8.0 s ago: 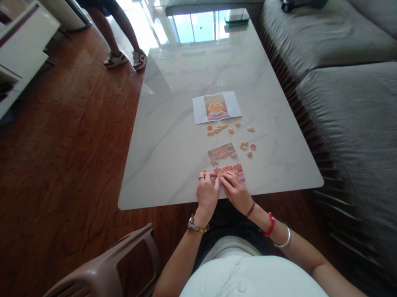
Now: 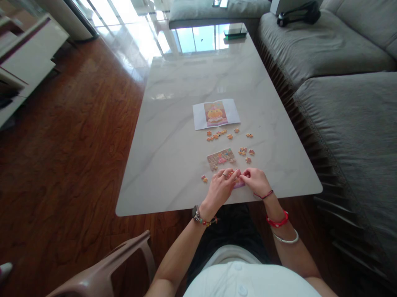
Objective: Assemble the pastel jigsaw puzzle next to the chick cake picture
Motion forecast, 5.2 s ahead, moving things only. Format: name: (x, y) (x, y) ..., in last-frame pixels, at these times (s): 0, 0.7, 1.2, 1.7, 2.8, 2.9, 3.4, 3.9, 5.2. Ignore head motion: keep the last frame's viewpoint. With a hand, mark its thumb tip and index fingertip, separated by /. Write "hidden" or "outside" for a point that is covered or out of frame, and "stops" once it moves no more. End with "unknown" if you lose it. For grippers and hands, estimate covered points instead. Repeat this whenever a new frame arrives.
small pink puzzle piece: (248, 161) (248, 161) (248, 161) (248, 161) (248, 161) (248, 161) (243, 163) (237, 166) (237, 169)
left hand: (236, 183)/(241, 174) (236, 181)/(239, 174) (233, 183)/(231, 177) (241, 195)/(240, 180) (241, 193)/(240, 178) (241, 193)/(240, 179) (241, 191)/(240, 178) (241, 192)/(240, 179) (205, 183)/(204, 180)
right hand: (241, 176)/(242, 179) (240, 175)/(243, 180) (240, 174)/(240, 170) (240, 174)/(240, 173) (240, 174)/(239, 172) (241, 174)/(240, 172) (239, 172)/(238, 170) stops

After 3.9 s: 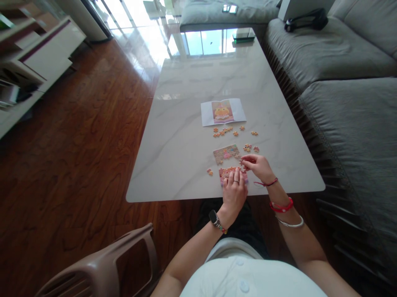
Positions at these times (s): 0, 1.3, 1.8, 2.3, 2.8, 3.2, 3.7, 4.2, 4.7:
small orange and purple puzzle piece: (210, 172) (212, 174) (212, 174) (216, 174) (217, 172) (219, 172) (215, 172) (210, 171) (206, 171)
left hand: (244, 185)/(243, 172) (211, 175)/(209, 172) (210, 176)/(209, 173) (214, 176)/(214, 172) (216, 176)/(217, 170) (219, 177)/(221, 171) (219, 176)/(219, 169) (218, 153)/(219, 146) (212, 128)/(212, 124)
right hand: (241, 162)/(239, 160) (242, 164)/(241, 163) (246, 164)/(243, 163) (243, 159)/(241, 155) (234, 182)/(233, 169) (234, 181)/(232, 169) (228, 181)/(227, 168) (237, 145)/(232, 142) (231, 121)/(227, 120)

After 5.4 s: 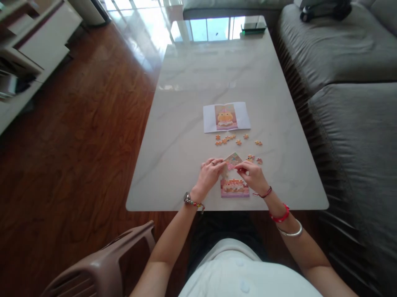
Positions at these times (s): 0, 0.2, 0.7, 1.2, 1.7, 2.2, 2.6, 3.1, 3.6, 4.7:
left hand: (222, 168)/(227, 163) (219, 167)/(226, 164) (218, 166)/(227, 162) (229, 186)/(235, 179) (233, 196)/(238, 185) (233, 196)/(242, 186) (233, 197)/(243, 186) (236, 198)/(245, 187) (237, 197)/(246, 187) (235, 194)/(240, 183)
right hand: (239, 168)/(234, 168) (240, 176)/(234, 174) (242, 190)/(240, 176) (246, 190)/(243, 181) (248, 185)/(245, 181) (248, 183)/(248, 185) (247, 185)/(245, 186) (248, 184)/(245, 185) (244, 177)/(242, 177) (248, 177)/(244, 177)

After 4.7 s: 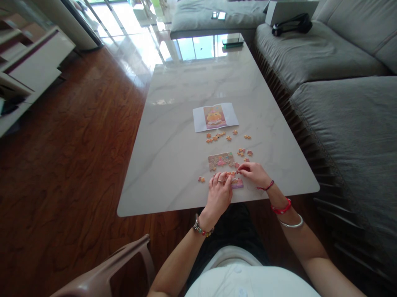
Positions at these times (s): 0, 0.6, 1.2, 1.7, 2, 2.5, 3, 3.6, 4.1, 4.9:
left hand: (230, 188)/(233, 177) (230, 189)/(235, 177) (230, 189)/(235, 177) (230, 189)/(235, 177) (230, 188)/(235, 177) (230, 188)/(235, 178) (231, 188)/(237, 179) (228, 173)/(229, 166) (220, 167)/(225, 160) (230, 173)/(235, 162)
right hand: (241, 171)/(237, 172) (240, 170)/(235, 171) (238, 171)/(236, 172) (239, 170)/(236, 171) (239, 174)/(233, 173) (239, 175)/(235, 175) (242, 177)/(238, 178) (247, 158)/(242, 158) (240, 166)/(239, 165) (241, 171)/(235, 172)

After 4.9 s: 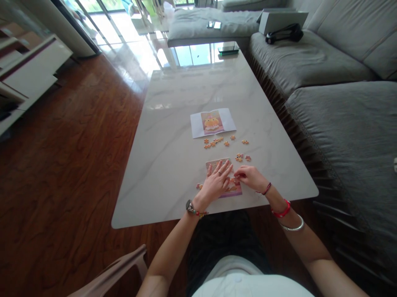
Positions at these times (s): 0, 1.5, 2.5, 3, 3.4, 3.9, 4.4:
left hand: (229, 179)/(234, 168) (212, 140)/(212, 141) (219, 193)/(221, 189) (204, 189)/(202, 180) (203, 188)/(204, 185) (203, 189)/(205, 188) (202, 180)/(204, 175)
right hand: (240, 177)/(234, 178) (228, 139)/(227, 137) (237, 181)/(236, 178) (242, 180)/(239, 178) (240, 176)/(236, 174) (239, 177)/(236, 175) (240, 165)/(237, 165)

